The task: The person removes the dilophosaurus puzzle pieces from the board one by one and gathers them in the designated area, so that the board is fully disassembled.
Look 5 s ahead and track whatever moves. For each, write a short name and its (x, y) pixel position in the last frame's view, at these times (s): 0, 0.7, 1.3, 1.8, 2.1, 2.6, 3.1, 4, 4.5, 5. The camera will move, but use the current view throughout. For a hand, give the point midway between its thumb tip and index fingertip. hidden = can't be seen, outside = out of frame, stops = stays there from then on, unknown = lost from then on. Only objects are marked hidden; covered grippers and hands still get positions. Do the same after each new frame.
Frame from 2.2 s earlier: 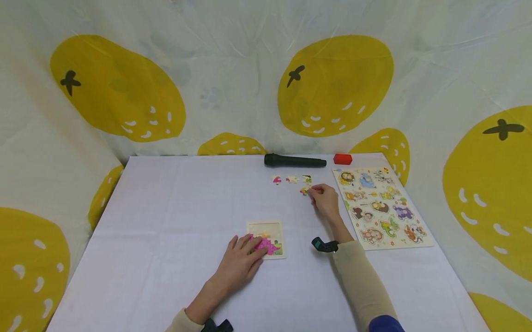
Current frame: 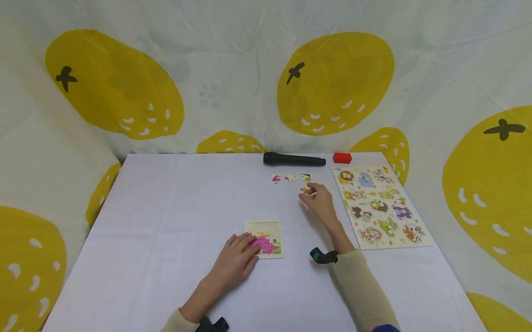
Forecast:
pink and yellow puzzle piece: (263, 237) (263, 237) (263, 237) (263, 237) (264, 237) (263, 237) (263, 235) (281, 206) (290, 193) (293, 191)
right hand: (309, 190) (289, 209) (275, 230) (272, 239) (272, 239) (271, 239) (270, 236) (289, 206) (298, 194) (301, 190)

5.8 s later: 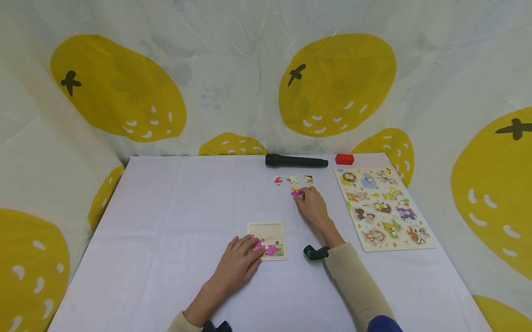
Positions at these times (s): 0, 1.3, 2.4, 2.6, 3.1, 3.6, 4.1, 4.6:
right hand: (302, 196) (291, 202) (268, 230) (265, 236) (263, 240) (263, 240) (263, 239) (264, 233)

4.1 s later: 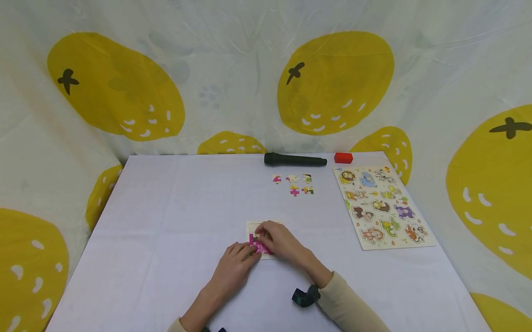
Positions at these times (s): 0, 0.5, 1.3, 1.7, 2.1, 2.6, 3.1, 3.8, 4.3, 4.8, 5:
pink and green edge puzzle piece: (254, 238) (254, 232) (267, 213) (274, 202) (277, 195) stops
right hand: (262, 238) (263, 232) (277, 211) (284, 199) (287, 192) (288, 192) (286, 195) (287, 193) (286, 203) (283, 219) (283, 226)

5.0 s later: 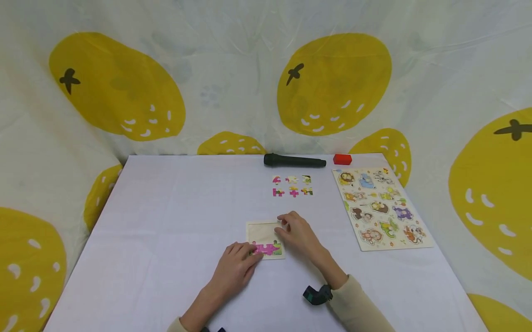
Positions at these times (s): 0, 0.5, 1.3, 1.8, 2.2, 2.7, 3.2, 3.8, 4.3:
green corner puzzle piece: (277, 248) (277, 248) (277, 248) (277, 248) (276, 248) (276, 247) (283, 233) (298, 212) (306, 204)
right hand: (282, 226) (281, 243) (282, 253) (282, 251) (281, 247) (281, 246) (291, 234) (306, 210) (315, 202)

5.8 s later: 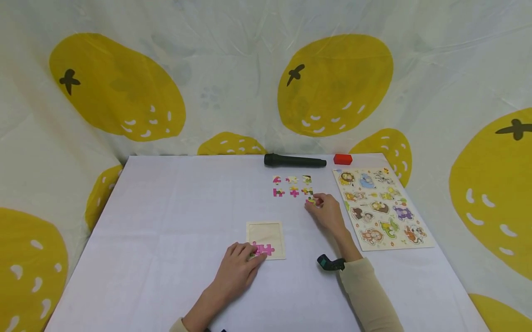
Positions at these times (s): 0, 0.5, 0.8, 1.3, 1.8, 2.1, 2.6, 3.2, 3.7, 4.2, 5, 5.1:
mostly pink puzzle piece: (268, 249) (268, 249) (268, 249) (268, 249) (268, 249) (267, 249) (267, 249) (265, 249) (268, 242) (278, 225) (294, 208) (295, 207)
right hand: (316, 201) (307, 202) (298, 209) (283, 227) (272, 247) (270, 252) (272, 252) (271, 249) (275, 242) (288, 224) (302, 204) (303, 203)

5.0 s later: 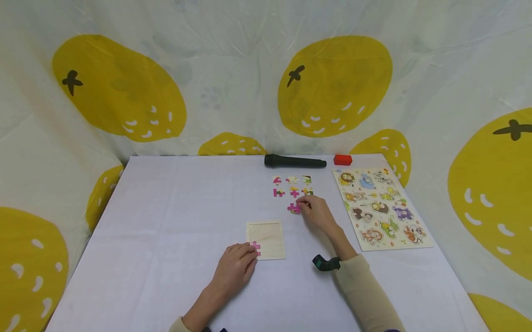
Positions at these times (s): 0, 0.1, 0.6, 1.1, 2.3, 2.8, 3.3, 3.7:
right hand: (302, 204) (303, 203) (307, 202) (304, 206) (297, 207) (283, 220) (269, 236) (262, 249)

